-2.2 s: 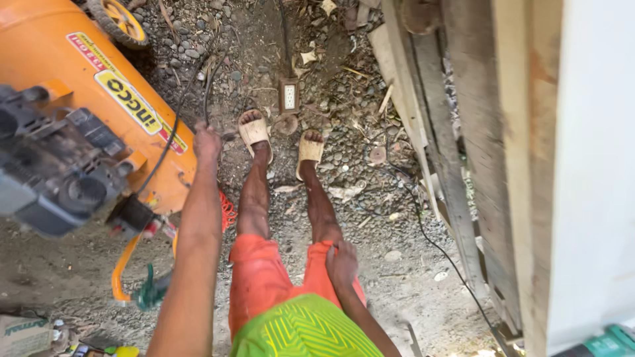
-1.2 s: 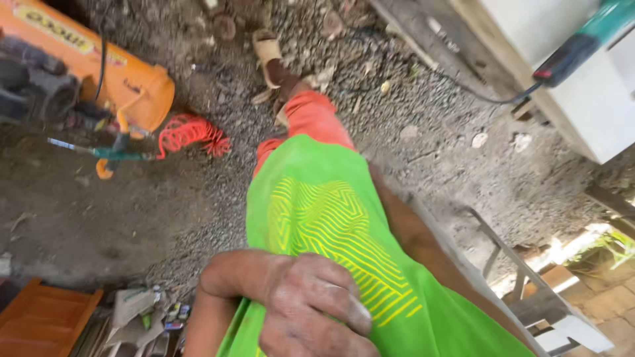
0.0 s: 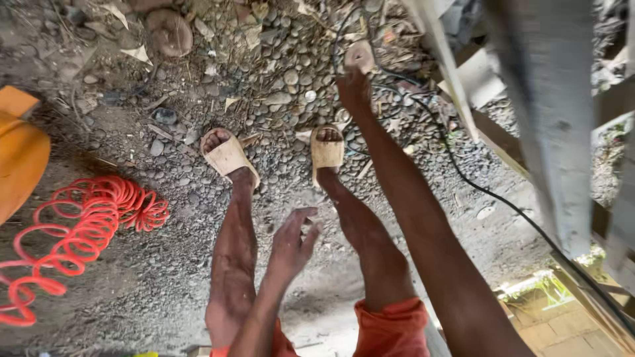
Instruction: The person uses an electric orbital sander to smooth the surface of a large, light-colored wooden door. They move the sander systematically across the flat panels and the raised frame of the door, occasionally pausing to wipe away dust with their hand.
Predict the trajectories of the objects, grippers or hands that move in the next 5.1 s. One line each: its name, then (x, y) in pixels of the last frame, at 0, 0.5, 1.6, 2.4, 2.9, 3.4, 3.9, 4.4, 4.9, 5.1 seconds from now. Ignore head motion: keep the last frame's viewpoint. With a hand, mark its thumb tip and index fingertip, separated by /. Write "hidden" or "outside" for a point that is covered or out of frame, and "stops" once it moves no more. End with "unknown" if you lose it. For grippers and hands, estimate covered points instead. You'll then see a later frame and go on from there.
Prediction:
black sander plug and cord: (369, 40) (361, 39) (304, 87) outside outside (131, 53) (80, 109) stops
left hand: (317, 226)/(312, 211) (331, 210)/(326, 188) (369, 196)/(360, 179) (331, 208)/(321, 185) (330, 212)/(322, 187) (328, 210)/(319, 192) (293, 257)/(290, 254) outside unknown
right hand: (352, 47)/(361, 50) (359, 13)/(361, 19) (329, 87)/(335, 74) outside outside (189, 25)/(188, 10) (366, 233)/(370, 218) outside unknown

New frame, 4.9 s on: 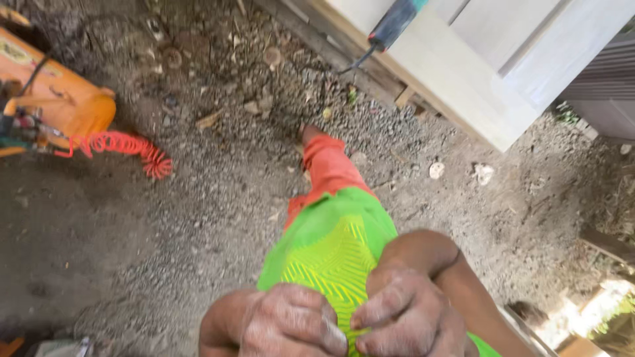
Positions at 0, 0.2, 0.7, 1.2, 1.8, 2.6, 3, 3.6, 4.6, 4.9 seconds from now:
teal electric sander with orange disc: (402, 15) (402, 15) (402, 15) hidden hidden hidden outside (337, 15) outside outside
left hand: outside/(323, 355) outside outside/(393, 356) (415, 317)/(416, 322) (524, 308)/(542, 298) (318, 36)/(294, 27) (291, 16)/outside (348, 53)/(323, 63) (620, 14)/(571, 6) outside
right hand: outside/(414, 355) outside (501, 356)/outside (543, 282)/(534, 301) (596, 94)/(610, 89) (506, 90)/(510, 91) (524, 40)/(528, 45) (494, 26)/(495, 25) outside outside

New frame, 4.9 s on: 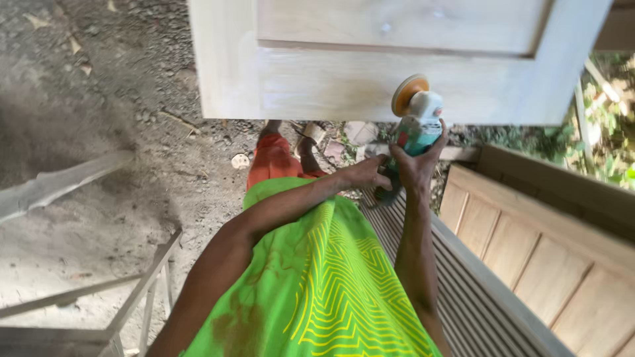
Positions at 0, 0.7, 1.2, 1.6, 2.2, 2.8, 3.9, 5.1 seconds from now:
teal electric sander with orange disc: (415, 134) (322, 118) (362, 113) (286, 100) (286, 93) (377, 102) (507, 105) (413, 89)
left hand: (391, 184)/(400, 172) (322, 130)/(327, 131) (360, 124)/(361, 130) (289, 111)/(299, 109) (288, 107)/(297, 106) (379, 115)/(374, 120) (513, 114)/(481, 125) (416, 102)/(412, 109)
right hand: (392, 144)/(440, 121) (314, 145)/(345, 109) (344, 126)/(378, 113) (283, 125)/(307, 88) (283, 121)/(308, 88) (363, 119)/(397, 100) (489, 110)/(521, 111) (401, 112)/(432, 96)

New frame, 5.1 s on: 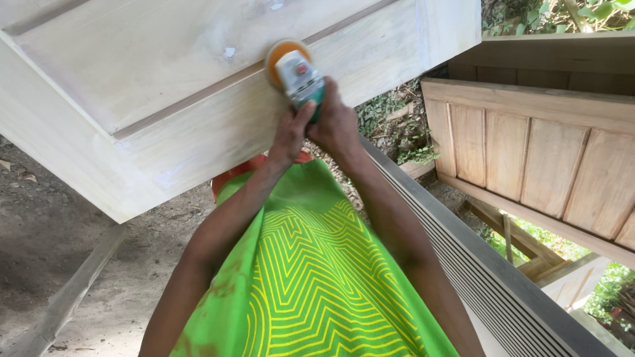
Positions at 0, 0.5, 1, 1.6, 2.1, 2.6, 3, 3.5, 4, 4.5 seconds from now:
teal electric sander with orange disc: (303, 86) (404, 48) (357, 80) (427, 68) (380, 105) (439, 81) (351, 124) (229, 175) (299, 151) (195, 180)
left hand: (309, 105)/(316, 101) (410, 64)/(392, 80) (362, 101)/(360, 102) (433, 84)/(413, 95) (391, 120)/(386, 119) (441, 97)/(416, 99) (354, 147)/(355, 140) (238, 193)/(245, 174) (303, 174)/(309, 159) (201, 199)/(214, 175)
right hand: (303, 116)/(327, 83) (386, 66)/(423, 50) (349, 110)/(380, 87) (411, 84)/(445, 77) (371, 123)/(405, 106) (419, 94)/(455, 86) (338, 146)/(370, 127) (243, 206)/(252, 164) (286, 171)/(314, 151) (206, 204)/(210, 171)

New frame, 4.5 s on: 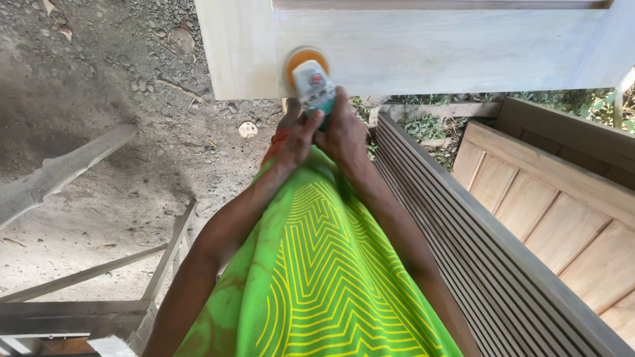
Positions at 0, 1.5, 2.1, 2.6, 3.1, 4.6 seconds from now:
teal electric sander with orange disc: (316, 93) (326, 103) (454, 103) (372, 106) (450, 111) (550, 92)
left hand: (320, 112)/(327, 101) (332, 121)/(337, 112) (457, 125)/(448, 121) (379, 128)/(376, 114) (445, 131)/(433, 128) (553, 105)/(517, 114)
right hand: (313, 123)/(340, 90) (327, 132)/(353, 97) (437, 120)/(475, 110) (364, 139)/(397, 111) (427, 124)/(463, 118) (524, 103)/(554, 108)

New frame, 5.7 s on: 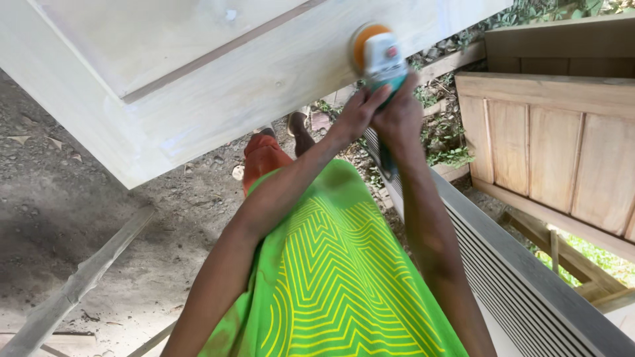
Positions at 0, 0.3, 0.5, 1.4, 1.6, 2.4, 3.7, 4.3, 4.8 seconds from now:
teal electric sander with orange disc: (384, 67) (275, 117) (224, 141) (263, 128) (316, 107) (459, 34) (273, 124) (316, 120) (237, 144)
left hand: (383, 90)/(388, 91) (278, 137)/(289, 128) (231, 159)/(249, 142) (270, 149)/(282, 133) (321, 127)/(329, 115) (462, 51)/(454, 66) (278, 147)/(288, 131) (319, 142)/(329, 128) (246, 166)/(256, 147)
right hand: (368, 91)/(403, 74) (284, 153)/(300, 110) (250, 170)/(248, 127) (277, 157)/(288, 119) (320, 136)/(341, 102) (436, 54)/(473, 43) (279, 152)/(295, 116) (316, 144)/(338, 112) (258, 169)/(259, 129)

